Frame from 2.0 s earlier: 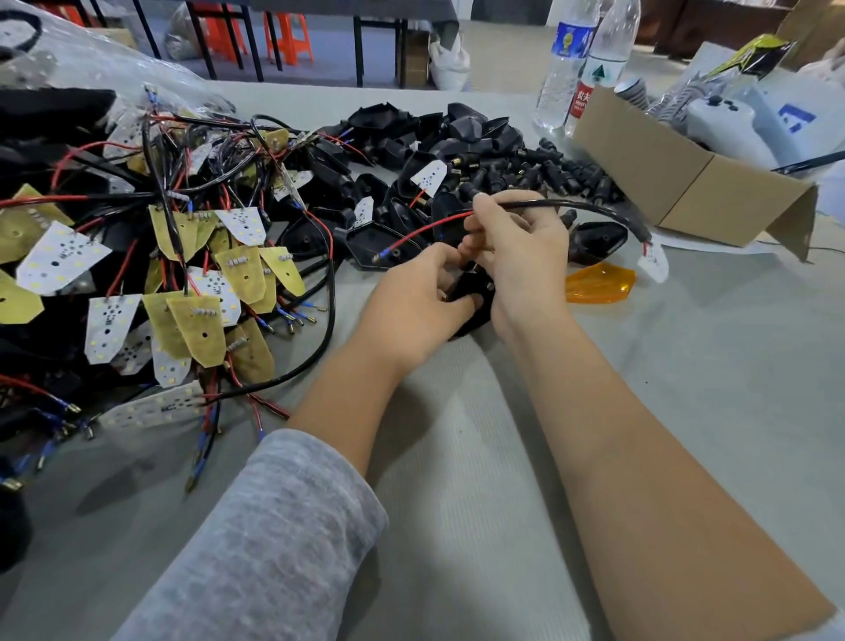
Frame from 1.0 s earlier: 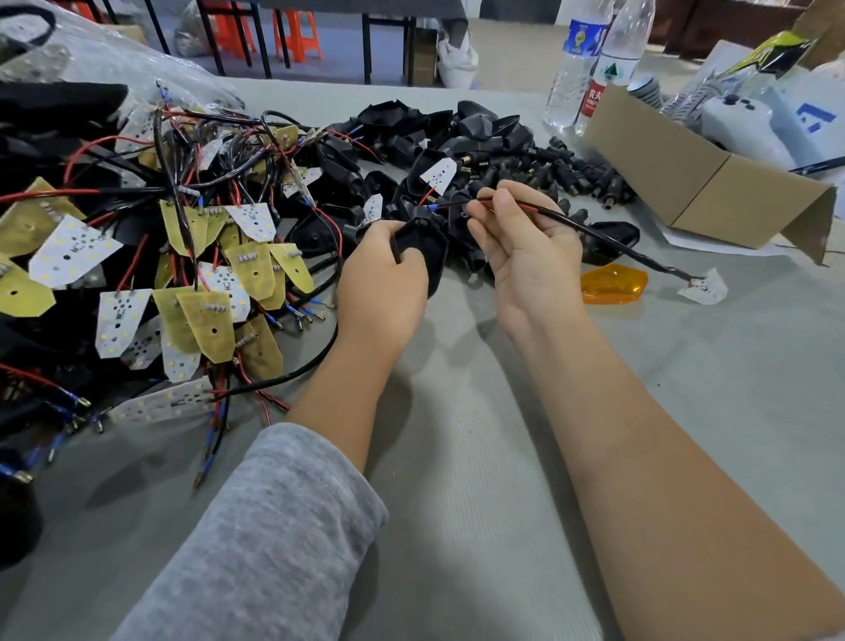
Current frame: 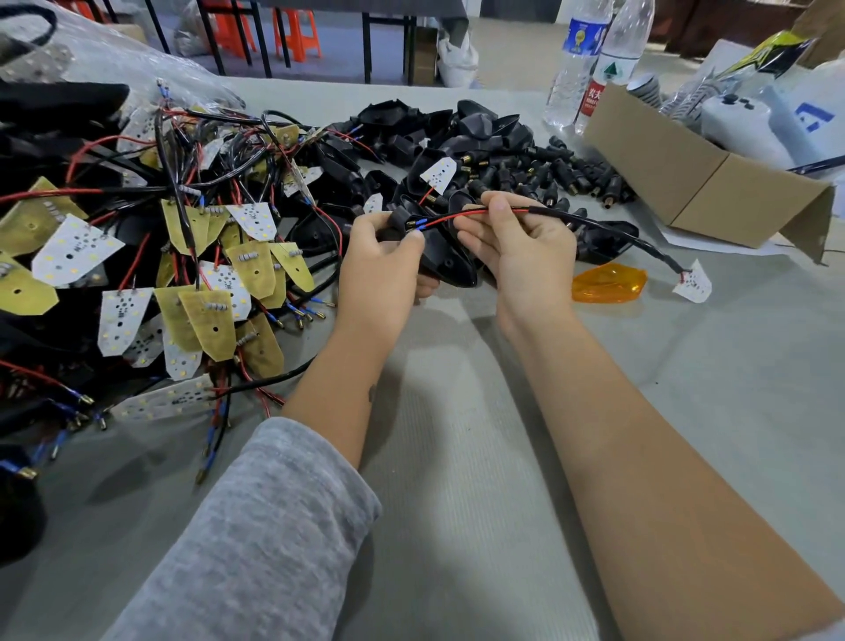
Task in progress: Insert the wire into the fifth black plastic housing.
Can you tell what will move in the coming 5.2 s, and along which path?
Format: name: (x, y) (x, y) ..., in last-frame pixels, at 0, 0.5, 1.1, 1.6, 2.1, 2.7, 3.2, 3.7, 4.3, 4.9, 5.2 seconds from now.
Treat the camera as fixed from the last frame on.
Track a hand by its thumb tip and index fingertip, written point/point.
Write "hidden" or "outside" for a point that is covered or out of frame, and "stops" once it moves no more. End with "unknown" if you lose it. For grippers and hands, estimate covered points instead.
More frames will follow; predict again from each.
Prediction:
black plastic lamp housing: (441, 255) (439, 242) (461, 198) (459, 229) (451, 219) (449, 226) (426, 217) (437, 234) (429, 238) (420, 214) (414, 225)
LED circuit board with wire: (693, 283) (689, 284) (665, 286) (621, 285) (631, 292) (603, 271) (552, 256) (552, 251) (353, 197) (487, 213) (479, 213)
left hand: (412, 232)/(398, 215) (425, 235)/(398, 216) (410, 205)/(440, 196) (337, 205)/(389, 199) (384, 209)/(416, 202) (399, 206)/(428, 212) (350, 202)/(385, 200) (330, 207)/(367, 198) (393, 215)/(416, 206) (349, 201)/(372, 193) (341, 208)/(362, 199)
right hand: (494, 205)/(482, 201) (477, 211)/(474, 200) (445, 227)/(440, 223) (499, 204)/(474, 208) (480, 203)/(463, 215) (476, 212)/(473, 214) (443, 219)/(431, 223) (469, 235)/(465, 228) (451, 230)/(451, 209) (496, 221)/(480, 223) (493, 225)/(488, 228)

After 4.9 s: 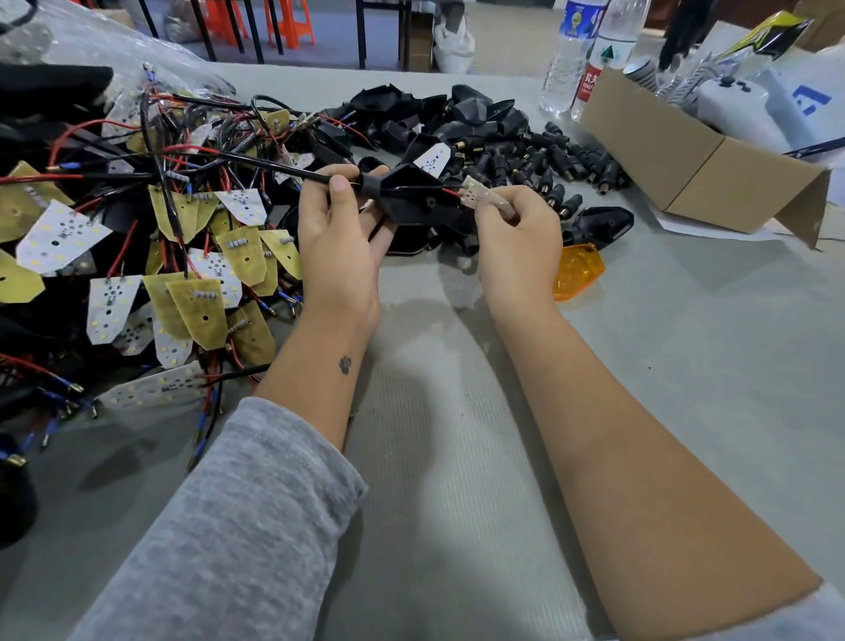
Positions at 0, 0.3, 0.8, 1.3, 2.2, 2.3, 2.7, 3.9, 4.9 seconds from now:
black plastic lamp housing: (413, 198) (407, 211) (429, 218) (430, 230) (433, 251) (440, 271) (445, 349) (467, 382) (462, 423)
LED circuit board with wire: (481, 197) (473, 197) (478, 194) (448, 205) (425, 246) (434, 267) (444, 341) (468, 380) (459, 437)
left hand: (341, 185)/(364, 177) (332, 193)/(354, 184) (390, 210)/(391, 188) (405, 212)/(400, 186) (357, 195)/(384, 189) (387, 195)/(414, 201) (476, 254)/(484, 288) (312, 186)/(346, 176) (375, 226)/(401, 228)
right hand: (490, 206)/(474, 208) (487, 210)/(481, 212) (490, 201)/(482, 204) (461, 206)/(461, 202) (464, 206)/(461, 226) (467, 200)/(453, 231) (464, 191)/(435, 213) (384, 253)/(382, 280) (485, 246)/(470, 243)

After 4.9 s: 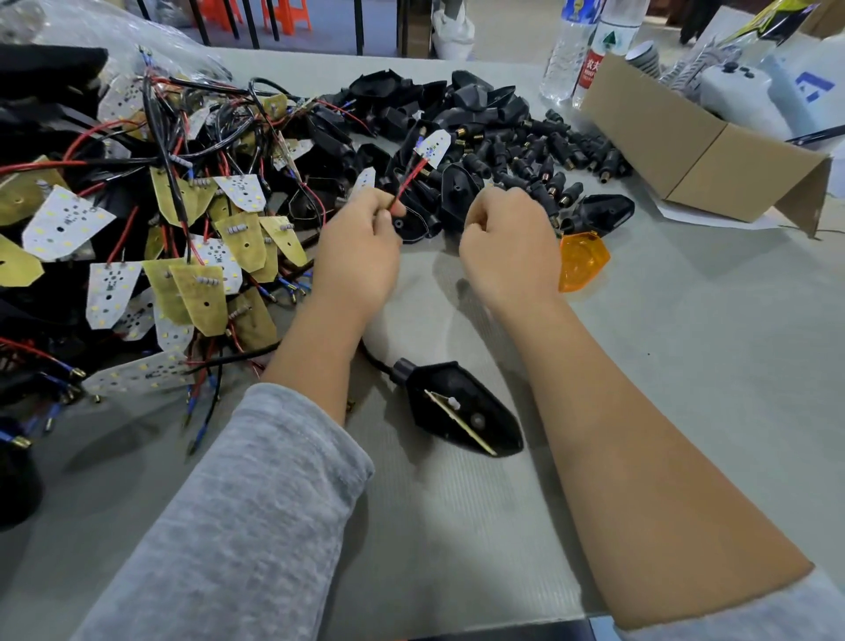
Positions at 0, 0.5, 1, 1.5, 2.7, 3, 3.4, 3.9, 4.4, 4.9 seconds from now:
black plastic lamp housing: (462, 407) (437, 461) (431, 479) (432, 484) (437, 489) stops
LED circuit board with wire: (459, 420) (422, 471) (410, 490) (413, 494) (417, 501) stops
black rubber mounting stem: hidden hidden hidden hidden (439, 222) (437, 231) (425, 218) (487, 190) (483, 193) (504, 187)
left hand: (376, 211)/(402, 213) (428, 219)/(438, 232) (404, 212)/(427, 220) (406, 208)/(423, 217) (421, 219)/(425, 213) (424, 219)/(426, 210) (393, 211)/(410, 201) (412, 214)/(429, 212) stops
right hand: (486, 231)/(470, 228) (452, 197)/(450, 187) (447, 208)/(455, 199) (471, 239)/(449, 214) (456, 221)/(479, 175) (456, 237)/(427, 213) (434, 245)/(416, 208) (498, 173)/(481, 192) (493, 176)/(462, 188) (518, 176)/(477, 177)

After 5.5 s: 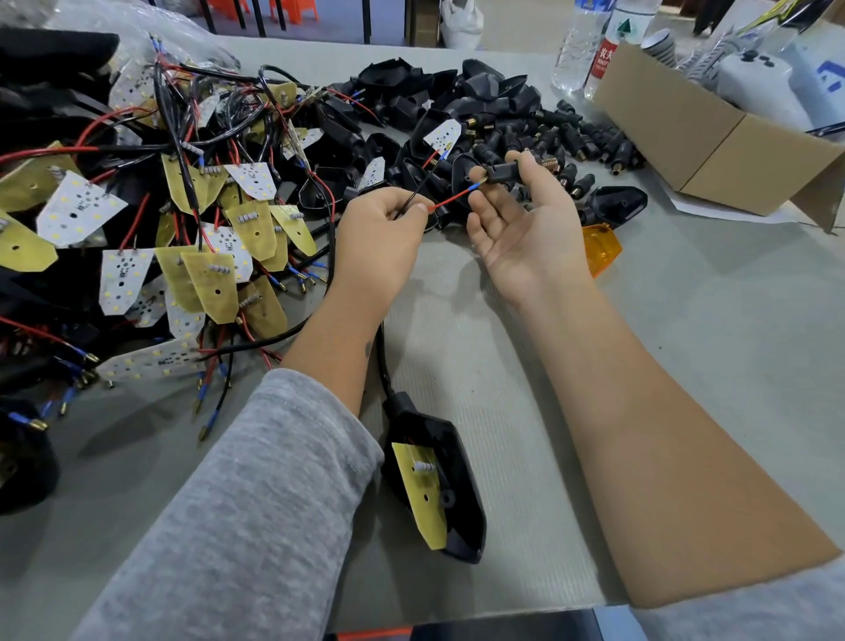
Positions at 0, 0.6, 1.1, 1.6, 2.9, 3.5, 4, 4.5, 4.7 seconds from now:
black rubber mounting stem: (506, 173) (493, 175) (498, 176) (502, 173) (510, 184) (483, 184) (458, 185) (441, 208) (456, 199)
left hand: (419, 204)/(436, 205) (409, 199)/(428, 197) (409, 200)/(427, 201) (416, 208)/(434, 213) (437, 203)/(438, 206) (439, 203)/(442, 206) (400, 197)/(415, 191) (401, 208)/(411, 202) (412, 214)/(411, 200)
right hand: (514, 155)/(500, 161) (502, 158)/(492, 161) (506, 158)/(497, 165) (504, 159)/(498, 149) (524, 160)/(499, 170) (487, 160)/(476, 169) (459, 173)/(444, 169) (440, 192)/(435, 193) (462, 181)/(454, 181)

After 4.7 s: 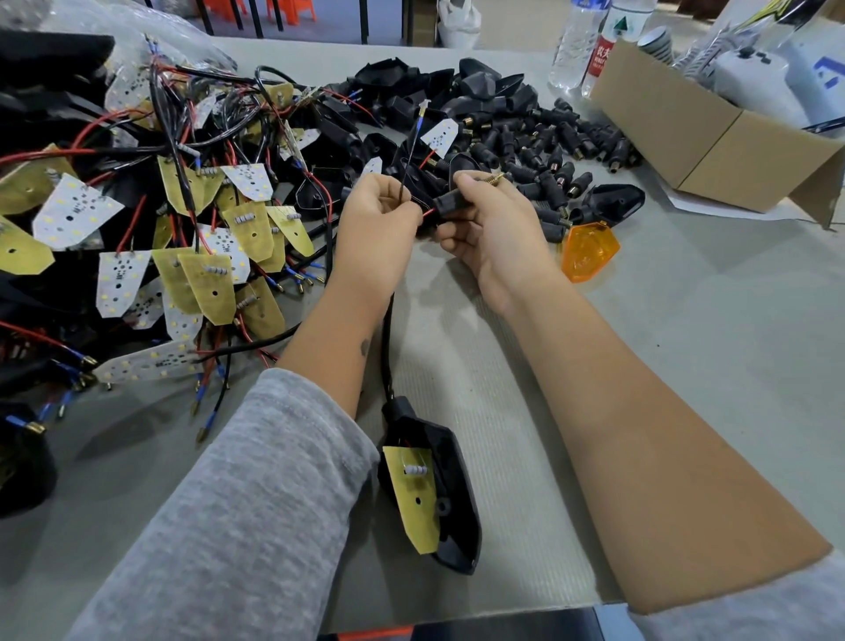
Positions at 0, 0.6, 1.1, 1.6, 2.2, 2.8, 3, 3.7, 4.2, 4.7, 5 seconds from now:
black plastic lamp housing: (441, 492) (437, 497) (438, 507) (453, 491) (461, 512) (462, 519) (463, 525) (469, 520) stops
LED circuit board with wire: (413, 497) (409, 499) (410, 493) (428, 475) (433, 498) (434, 503) (435, 510) (440, 501) (440, 502) (436, 518) (434, 523)
black rubber mounting stem: (454, 200) (461, 206) (484, 201) (498, 198) (482, 197) (472, 196) (471, 197) (473, 199) (472, 197) (461, 197) (463, 197)
left hand: (410, 215)/(409, 201) (385, 163)/(400, 151) (416, 199)/(426, 201) (428, 203)/(428, 216) (439, 210)/(444, 212) (436, 203)/(443, 210) (439, 203)/(444, 213) (423, 197)/(431, 212) (420, 195)/(425, 215) (426, 197)/(435, 219) (427, 202)/(433, 220)
right hand: (460, 182)/(451, 182) (494, 177)/(445, 192) (521, 181)/(474, 186) (532, 185)/(490, 180) (518, 174)/(470, 184) (511, 168)/(459, 184) (511, 169)/(456, 188) (512, 171)/(457, 186) (503, 163)/(459, 185) (447, 187)/(451, 190) (448, 183)/(456, 190)

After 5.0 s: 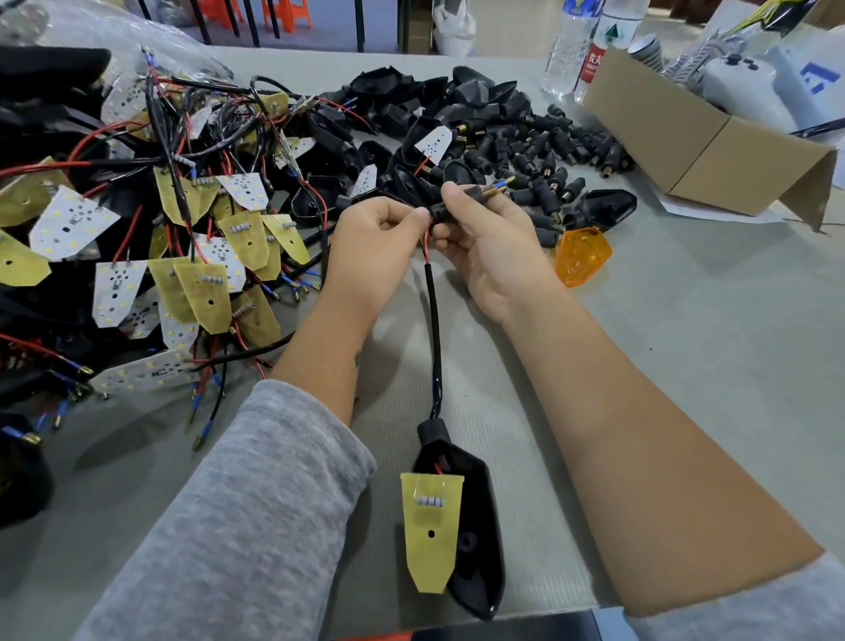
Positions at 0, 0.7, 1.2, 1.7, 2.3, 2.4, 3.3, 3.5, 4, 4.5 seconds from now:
black plastic lamp housing: (466, 527) (468, 521) (465, 522) (465, 522) (457, 476) (457, 474) (445, 444) (443, 436) (439, 421) (430, 404)
LED circuit board with wire: (430, 529) (437, 504) (436, 500) (436, 503) (433, 460) (433, 458) (423, 431) (421, 425) (417, 408) (409, 392)
black rubber mounting stem: (456, 204) (468, 202) (484, 197) (466, 206) (485, 204) (482, 205) (476, 207) stops
left hand: (420, 209)/(427, 227) (441, 233)/(443, 222) (447, 235)/(455, 239) (442, 234)/(450, 239) (455, 240)/(460, 259) (456, 241)/(461, 258) (450, 228)/(458, 256) (447, 236)/(459, 259) (452, 238)/(459, 274) (452, 224)/(460, 263)
right hand: (441, 191)/(449, 198) (451, 186)/(457, 196) (469, 179)/(470, 191) (448, 193)/(455, 203) (472, 182)/(478, 191) (469, 184)/(471, 191) (459, 187)/(461, 197) (457, 192)/(463, 202) (462, 189)/(465, 204) (451, 192)/(458, 211)

